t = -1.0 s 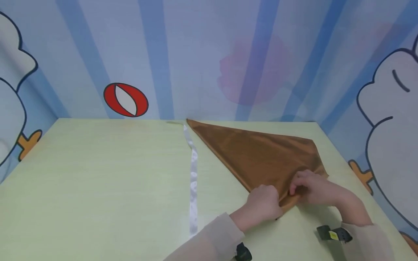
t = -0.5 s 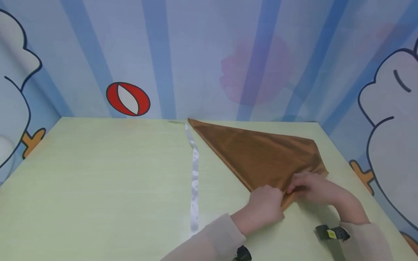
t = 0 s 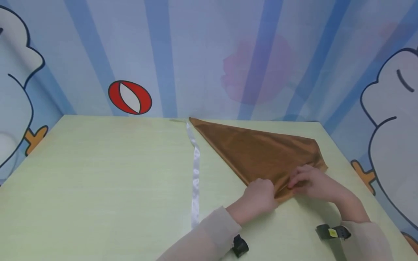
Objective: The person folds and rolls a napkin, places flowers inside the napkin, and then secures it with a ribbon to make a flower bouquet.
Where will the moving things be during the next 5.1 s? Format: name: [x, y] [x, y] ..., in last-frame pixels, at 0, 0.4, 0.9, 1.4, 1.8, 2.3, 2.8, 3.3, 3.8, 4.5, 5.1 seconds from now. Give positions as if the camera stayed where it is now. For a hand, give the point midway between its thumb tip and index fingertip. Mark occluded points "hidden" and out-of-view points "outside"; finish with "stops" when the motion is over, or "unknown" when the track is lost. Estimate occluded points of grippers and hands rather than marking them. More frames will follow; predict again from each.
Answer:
brown satin napkin: [267, 157] [266, 157] [265, 156] [264, 155] [264, 155] [264, 157] [265, 159] [264, 161] [263, 163] [261, 166] [261, 169]
left hand: [266, 196] [264, 194] [263, 194] [262, 190] [261, 190] [259, 191] [260, 192] [255, 191] [254, 195] [247, 196] [244, 198]
right hand: [283, 186] [281, 184] [279, 180] [277, 180] [279, 180] [274, 182] [273, 184] [273, 186] [270, 187] [269, 191] [266, 191]

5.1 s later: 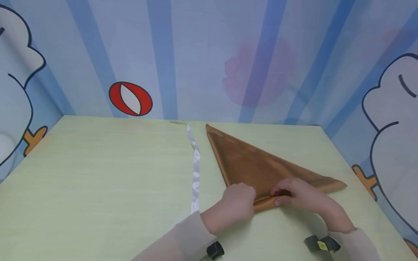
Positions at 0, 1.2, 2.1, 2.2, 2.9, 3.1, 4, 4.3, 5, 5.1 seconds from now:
brown satin napkin: [261, 173] [261, 176] [258, 176] [258, 177] [255, 178] [255, 178] [254, 180] stops
left hand: [244, 202] [238, 198] [233, 195] [232, 198] [228, 193] [230, 193] [228, 193] [230, 193] [223, 191] [223, 192]
right hand: [267, 195] [264, 193] [260, 194] [259, 194] [258, 195] [258, 194] [256, 195] [257, 193] stops

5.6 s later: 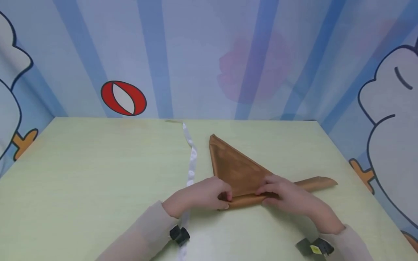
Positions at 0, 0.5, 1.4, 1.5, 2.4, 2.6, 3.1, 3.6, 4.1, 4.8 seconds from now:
left hand: [226, 199] [226, 198] [225, 195] [223, 201] [222, 199] [221, 196] [218, 201] [215, 197] [221, 201] [218, 194]

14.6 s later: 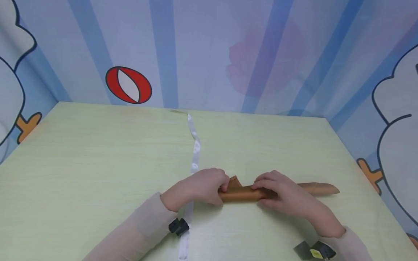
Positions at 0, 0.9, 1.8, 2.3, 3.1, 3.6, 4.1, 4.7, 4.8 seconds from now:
brown satin napkin: [255, 194] [253, 193] [253, 190] [245, 188] [232, 199] stops
left hand: [219, 193] [214, 188] [218, 189] [220, 197] [228, 223] [226, 226] [203, 190] [191, 189] [188, 189]
right hand: [251, 190] [252, 186] [251, 186] [242, 185] [233, 198] [229, 205] stops

